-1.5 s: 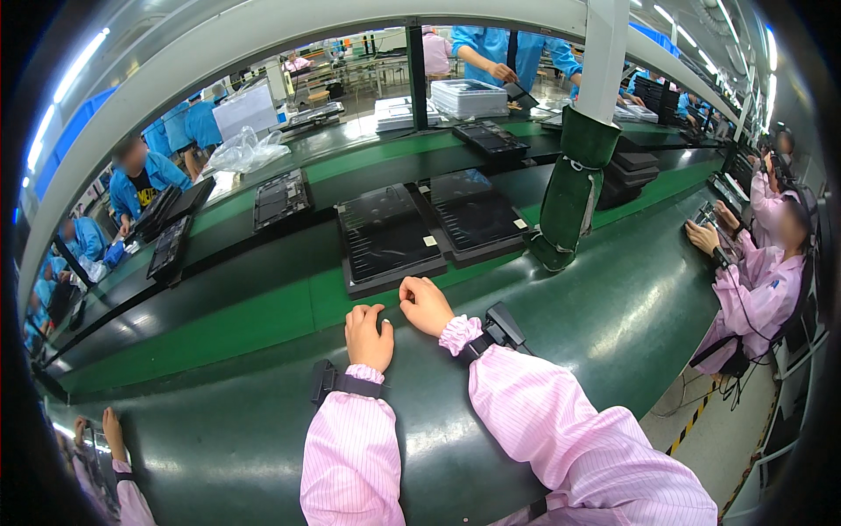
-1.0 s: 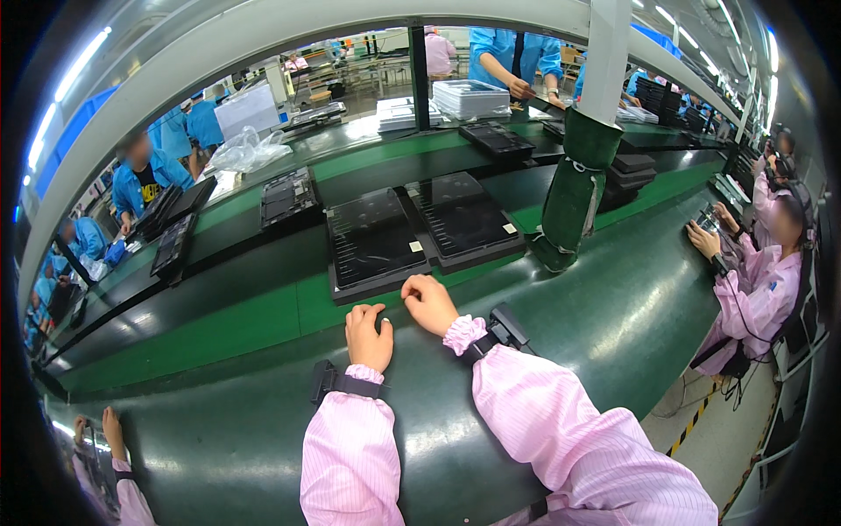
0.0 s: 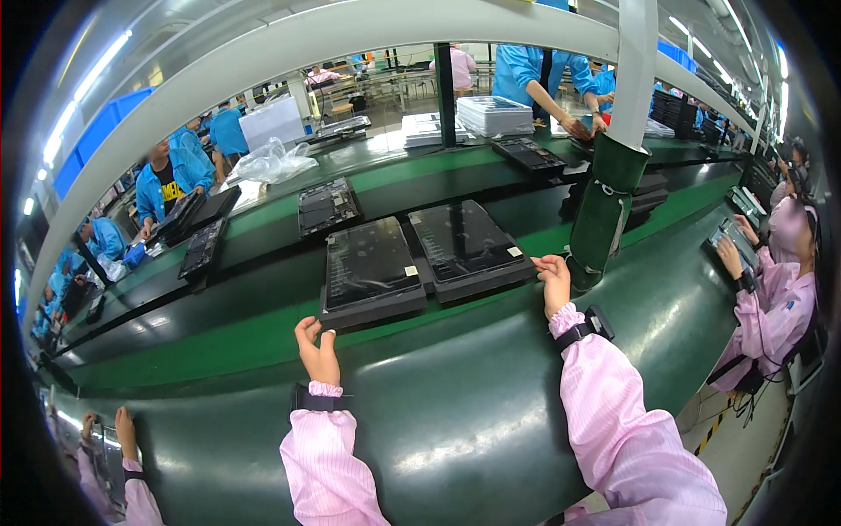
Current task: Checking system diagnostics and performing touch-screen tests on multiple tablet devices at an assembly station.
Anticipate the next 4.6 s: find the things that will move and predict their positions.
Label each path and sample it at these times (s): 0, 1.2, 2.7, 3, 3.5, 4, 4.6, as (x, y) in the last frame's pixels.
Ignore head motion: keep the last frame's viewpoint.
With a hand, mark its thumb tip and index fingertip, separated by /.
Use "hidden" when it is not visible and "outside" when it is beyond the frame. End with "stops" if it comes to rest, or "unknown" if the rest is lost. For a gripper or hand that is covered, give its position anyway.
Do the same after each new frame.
black tablet: (369, 263) (389, 411) (370, 425) stops
black tablet: (463, 241) (503, 373) (504, 392) stops
dark gray foam tray: (418, 255) (443, 393) (438, 412) stops
left hand: (328, 332)/(314, 318) (310, 409)/(301, 385) (324, 436)/(314, 403) (317, 429)/(303, 397) (323, 438)/(296, 390) (321, 438)/(298, 393) (330, 431)/(302, 394)
right hand: (540, 277)/(542, 260) (565, 314)/(560, 319) (544, 367)/(536, 340) (547, 358)/(540, 336) (554, 360)/(546, 323) (556, 359)/(551, 320) (539, 397)/(522, 375)

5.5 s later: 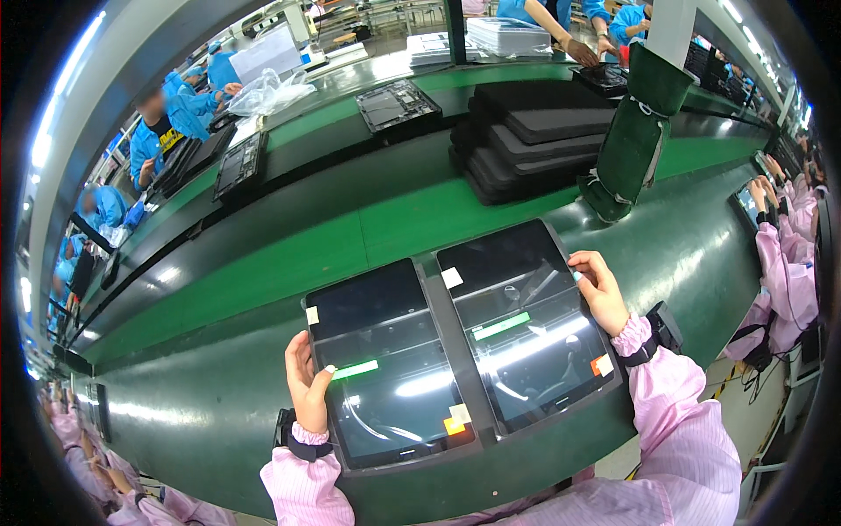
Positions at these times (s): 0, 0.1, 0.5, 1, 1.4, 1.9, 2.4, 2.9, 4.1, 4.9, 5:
right hand: (579, 281)/(572, 265) (579, 281)/(572, 265) (587, 298)/(572, 258) (593, 312)/(573, 258) (595, 328)/(571, 260) (601, 337)/(569, 265) (564, 303)/(570, 250) (573, 293)/(576, 248) (574, 299)/(570, 253) (572, 292)/(571, 254) (571, 292)/(571, 254)

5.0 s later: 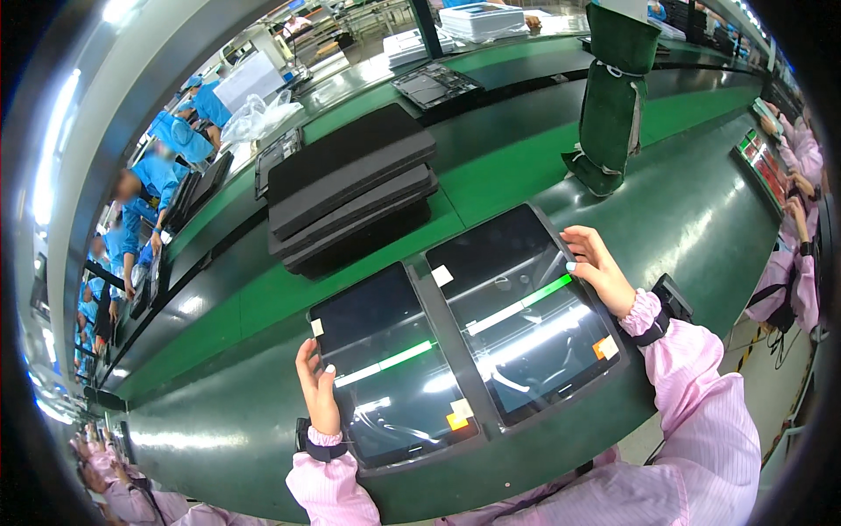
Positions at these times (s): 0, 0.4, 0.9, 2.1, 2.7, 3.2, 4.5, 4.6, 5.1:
left hand: (330, 372)/(310, 340) (332, 374)/(312, 341) (335, 373)/(313, 341) (328, 369)/(305, 339) (352, 436)/(319, 376) (354, 439)/(324, 378) (361, 448)/(333, 379) (364, 449)/(333, 379) (354, 435)/(324, 377)
right hand: (570, 271)/(567, 233) (572, 271)/(567, 236) (570, 269)/(565, 236) (578, 262)/(575, 231) (562, 387)/(543, 377) (556, 416)/(543, 407) (561, 423)/(555, 418) (558, 422)/(553, 417) (572, 410)/(567, 403)

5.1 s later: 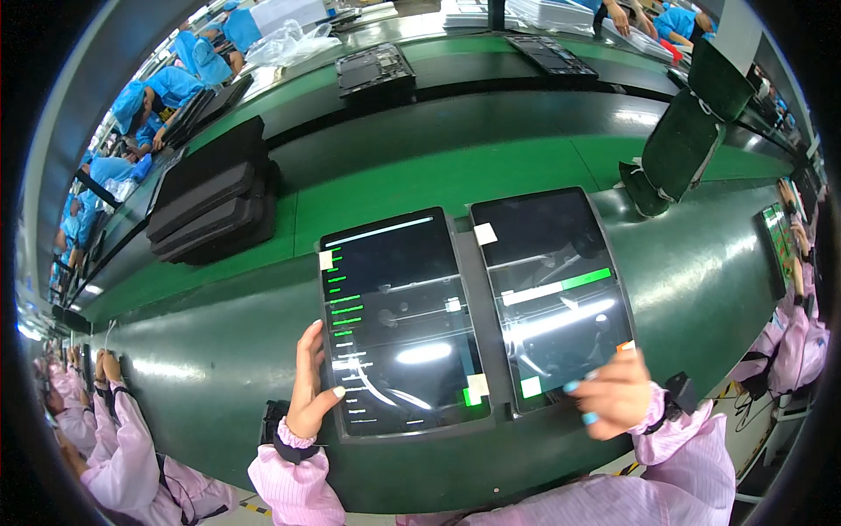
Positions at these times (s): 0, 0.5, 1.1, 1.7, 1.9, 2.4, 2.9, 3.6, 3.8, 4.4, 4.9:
left hand: (345, 394)/(320, 322) (344, 346)/(316, 310) (342, 355)/(314, 311) (352, 358)/(321, 316) (351, 359)/(319, 317) (351, 359)/(320, 317) (352, 360)/(321, 317) (352, 360)/(322, 319) (352, 360)/(323, 319) (361, 417)/(320, 320) (346, 365)/(316, 315)
right hand: (588, 404)/(585, 395) (634, 275)/(625, 249) (616, 281)/(623, 241) (614, 290)/(620, 246) stops

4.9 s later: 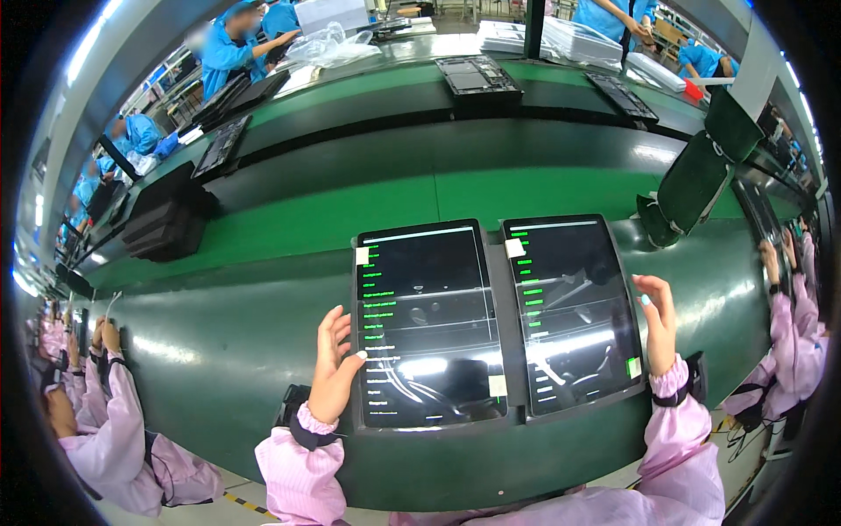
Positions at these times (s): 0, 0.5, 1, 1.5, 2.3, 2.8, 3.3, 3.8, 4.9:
black tablet: (428, 322) (428, 322) (391, 336) (387, 339) (374, 343) (374, 340) (392, 334) stops
black tablet: (573, 313) (573, 314) (545, 326) (539, 322) (538, 320) (536, 321) (538, 328) (543, 326) (546, 326)
left hand: (361, 358)/(337, 307) (365, 356)/(340, 308) (317, 345)/(311, 316) (304, 350)/(301, 322) (294, 343)/(294, 316) (294, 335)/(294, 315) (328, 414)/(301, 323) (340, 424)/(316, 328) (344, 421)/(323, 328)
right hand: (642, 304)/(640, 282) (634, 303)/(632, 277) (619, 325)/(619, 287) (612, 331)/(615, 296) (613, 327)/(607, 297) (610, 330)/(605, 299) (618, 322)/(608, 295) (617, 311)/(609, 293) (558, 435)/(548, 417)

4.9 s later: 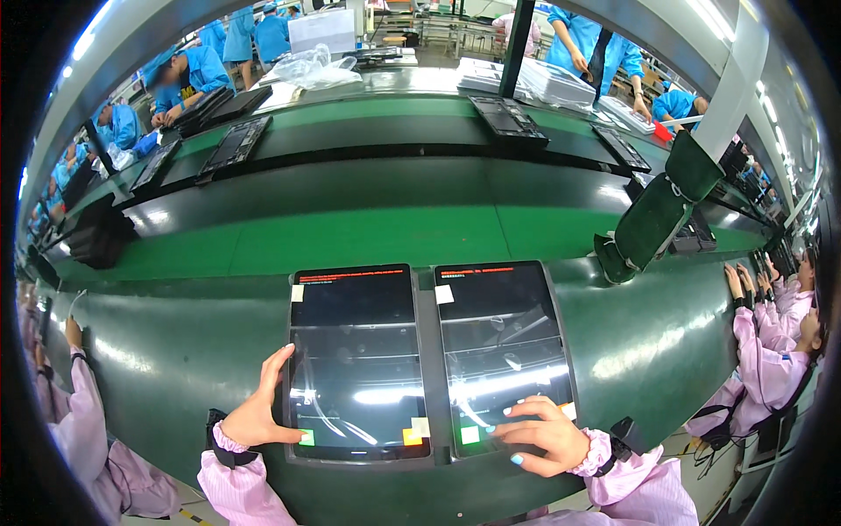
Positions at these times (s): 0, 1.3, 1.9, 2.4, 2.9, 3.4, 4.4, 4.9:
left hand: (307, 437)/(289, 347) (275, 372)/(267, 338) (263, 367)/(262, 346) (261, 366)/(263, 346) (273, 368)/(272, 340) (288, 391)/(275, 337) (301, 438)/(282, 347) unknown
right hand: (514, 457)/(504, 440) (587, 354)/(586, 335) (581, 354)/(577, 335) (575, 352)/(574, 331) (569, 348)/(569, 329) (568, 344)/(568, 327) (568, 344)/(567, 327) (550, 402)/(549, 378)

